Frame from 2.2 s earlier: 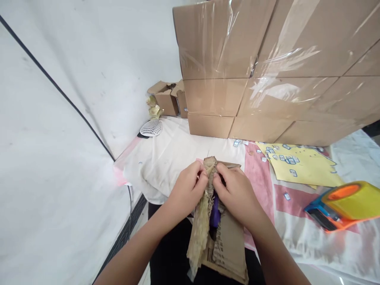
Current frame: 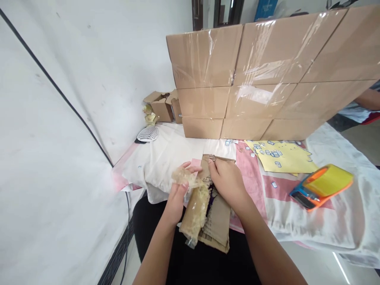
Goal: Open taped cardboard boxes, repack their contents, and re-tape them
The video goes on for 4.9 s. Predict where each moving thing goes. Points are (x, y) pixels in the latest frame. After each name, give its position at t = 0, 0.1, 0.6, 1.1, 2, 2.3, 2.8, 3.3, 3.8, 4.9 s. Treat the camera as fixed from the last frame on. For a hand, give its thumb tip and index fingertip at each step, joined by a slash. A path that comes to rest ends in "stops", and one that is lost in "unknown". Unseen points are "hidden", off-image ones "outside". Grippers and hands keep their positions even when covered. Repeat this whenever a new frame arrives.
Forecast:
small torn cardboard box: (210, 206) (211, 206) (212, 206) (212, 210) (208, 204) (206, 201) (202, 190) (202, 185) (203, 190) (201, 185)
crumpled yellowish used tape: (193, 194) (192, 196) (182, 213) (173, 240) (188, 212) (183, 214) (182, 211) (186, 203) (184, 208) (181, 194)
left hand: (186, 177)/(187, 164) (190, 184)/(191, 170) (181, 221)/(175, 207) (161, 278)/(167, 241) (184, 220)/(180, 227) (187, 236)/(192, 244) (189, 235)/(190, 245) (195, 237)/(197, 245) (173, 238)/(177, 237) (181, 202)/(181, 180)
right hand: (211, 160)/(211, 172) (210, 160)/(211, 172) (211, 160)/(213, 172) (209, 163)/(211, 176) (202, 197)/(209, 200) (193, 217)/(206, 223) (194, 191)/(201, 203) (198, 183)/(200, 195) (202, 181)/(200, 194) (193, 178)/(195, 192)

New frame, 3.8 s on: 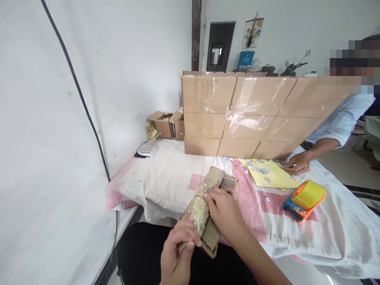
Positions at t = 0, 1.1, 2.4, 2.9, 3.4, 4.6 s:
small torn cardboard box: (209, 202) (206, 197) (210, 177) (210, 187) (211, 194) (210, 184)
crumpled yellowish used tape: (198, 215) (191, 204) (136, 169) (148, 126) hidden hidden
orange and blue tape dispenser with yellow roll: (305, 201) (305, 201) (305, 201) (305, 201) (305, 201) (295, 191)
left hand: (191, 243)/(193, 243) (191, 213)/(191, 191) (135, 172)/(136, 173) (149, 129)/(144, 128) (163, 127)/(159, 126) (222, 210)/(233, 202)
right hand: (208, 193)/(206, 206) (200, 190)/(201, 204) (235, 187)/(234, 184) unknown

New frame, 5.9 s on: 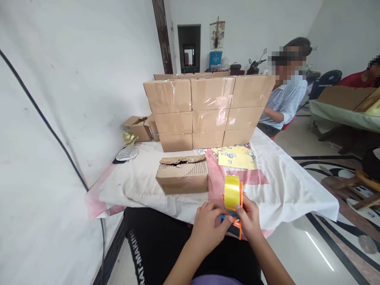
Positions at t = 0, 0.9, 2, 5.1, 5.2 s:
orange and blue tape dispenser with yellow roll: (233, 203) (235, 189) (225, 190) (248, 169) (248, 169)
strip of clear tape: hidden hidden (226, 228) (220, 186) (212, 175)
left hand: (232, 219)/(234, 220) (235, 197)/(237, 203) (225, 227)/(227, 225) (177, 226)/(171, 216) (177, 217)/(169, 207)
right hand: (234, 205)/(231, 207) (234, 182)/(232, 182) (224, 180)/(224, 181) (219, 186)/(220, 191) (217, 172)/(218, 176)

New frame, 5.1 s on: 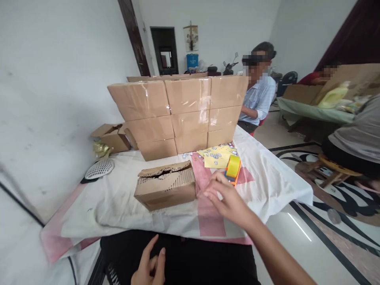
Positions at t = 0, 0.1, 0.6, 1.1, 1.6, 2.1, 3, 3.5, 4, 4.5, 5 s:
small torn cardboard box: (166, 185) (166, 185) (166, 185) (166, 182) (164, 182) (166, 181) (166, 182) (165, 167) (167, 187) (166, 173) (166, 174)
strip of clear tape: (205, 192) (195, 183) (169, 173) (170, 165) (177, 170) (180, 167) (179, 171) (179, 159) (190, 147) (179, 165) (180, 167)
left hand: (163, 246)/(156, 234) (162, 236)/(153, 223) (173, 194)/(171, 180) (177, 195)/(173, 183) (180, 194)/(176, 177) (185, 197)/(180, 179) (184, 198)/(181, 187) unknown
right hand: (204, 193)/(205, 198) (199, 178)/(202, 183) (164, 167)/(168, 168) (169, 159)/(171, 160) (176, 166)/(179, 168) (178, 160)/(182, 163) (176, 164)/(179, 166) (178, 155)/(181, 159) (190, 149)/(191, 148) (181, 160)/(181, 163) (181, 160)/(181, 162)

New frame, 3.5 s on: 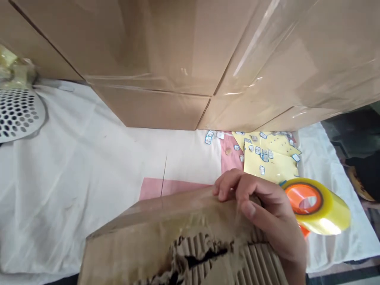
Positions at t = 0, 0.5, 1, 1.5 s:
small torn cardboard box: (184, 245) (174, 245) (185, 263) (183, 247)
strip of clear tape: (240, 222) (323, 213) (240, 259) (227, 229)
right hand: (237, 202)/(242, 216) (315, 219)/(333, 226) (260, 256)/(264, 283) (236, 205)/(234, 214)

